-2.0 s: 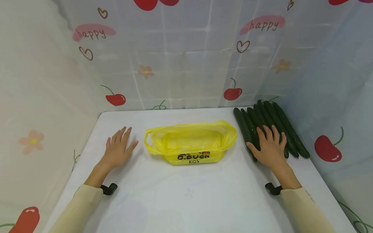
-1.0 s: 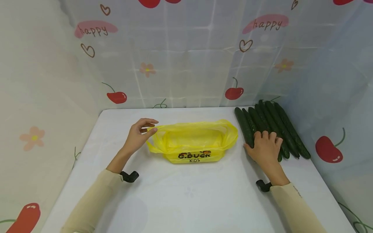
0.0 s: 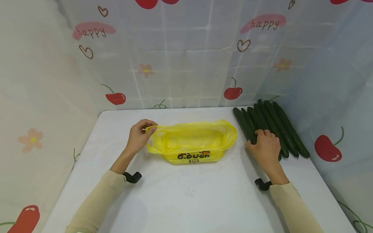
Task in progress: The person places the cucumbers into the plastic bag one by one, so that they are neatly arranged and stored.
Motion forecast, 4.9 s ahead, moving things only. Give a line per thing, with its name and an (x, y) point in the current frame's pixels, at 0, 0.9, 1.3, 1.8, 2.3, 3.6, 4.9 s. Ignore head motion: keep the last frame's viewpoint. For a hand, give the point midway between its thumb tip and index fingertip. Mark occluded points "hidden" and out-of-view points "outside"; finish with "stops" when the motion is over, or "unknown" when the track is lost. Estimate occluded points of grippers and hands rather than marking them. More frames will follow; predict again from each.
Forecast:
dark green cucumber: (247, 131) (254, 124) (254, 120) (251, 118) (238, 124) (193, 135) (194, 134)
right hand: (255, 137) (264, 128) (268, 127) (267, 127) (258, 132) (208, 135) (219, 134)

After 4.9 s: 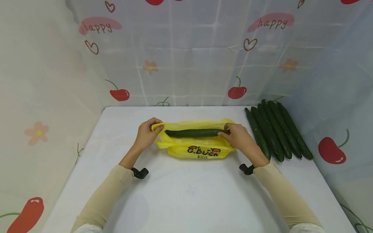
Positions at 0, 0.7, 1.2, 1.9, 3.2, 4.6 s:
dark green cucumber: (269, 133) (269, 133) (269, 133) (268, 133) (269, 129) (273, 121)
right hand: (223, 133) (218, 137) (237, 127) (273, 136) (277, 130) (284, 126)

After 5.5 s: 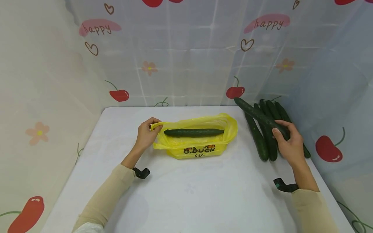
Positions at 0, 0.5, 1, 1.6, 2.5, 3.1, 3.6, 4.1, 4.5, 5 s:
dark green cucumber: (262, 118) (252, 120) (236, 124) (219, 129) (197, 134) (193, 135) (194, 138) stops
right hand: (276, 125) (268, 127) (253, 129) (236, 132) (214, 133) (205, 131) (210, 136) (211, 139) (211, 140) (213, 138)

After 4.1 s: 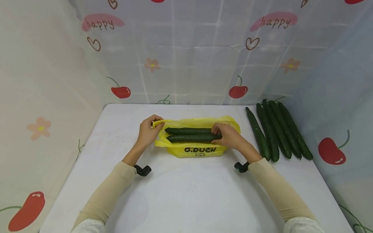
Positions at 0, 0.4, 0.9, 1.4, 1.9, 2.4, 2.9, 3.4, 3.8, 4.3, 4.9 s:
right hand: (213, 138) (213, 139) (215, 137) (234, 128) (259, 132) (261, 136) (259, 137) (255, 137) (254, 137) (257, 135) (261, 134)

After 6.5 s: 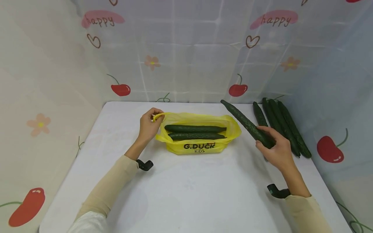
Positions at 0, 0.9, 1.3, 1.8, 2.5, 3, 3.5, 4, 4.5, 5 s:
dark green cucumber: (249, 126) (224, 131) (212, 132) (201, 129) (192, 124) (191, 122) (192, 122) (195, 122) stops
right hand: (259, 135) (237, 139) (226, 139) (215, 134) (206, 127) (206, 123) (213, 121) (221, 124) (242, 121) (266, 125)

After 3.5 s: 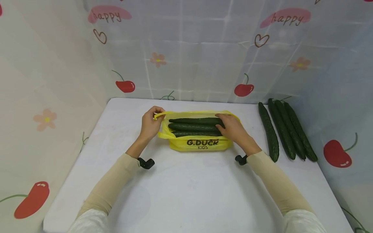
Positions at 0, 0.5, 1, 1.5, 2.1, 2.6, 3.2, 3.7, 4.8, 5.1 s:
dark green cucumber: (270, 131) (270, 131) (270, 131) (270, 131) (275, 134) (274, 134) (276, 133) (280, 127) (276, 123) (274, 121)
right hand: (218, 121) (226, 124) (248, 122) (272, 127) (275, 136) (274, 136) (275, 135) (282, 131) stops

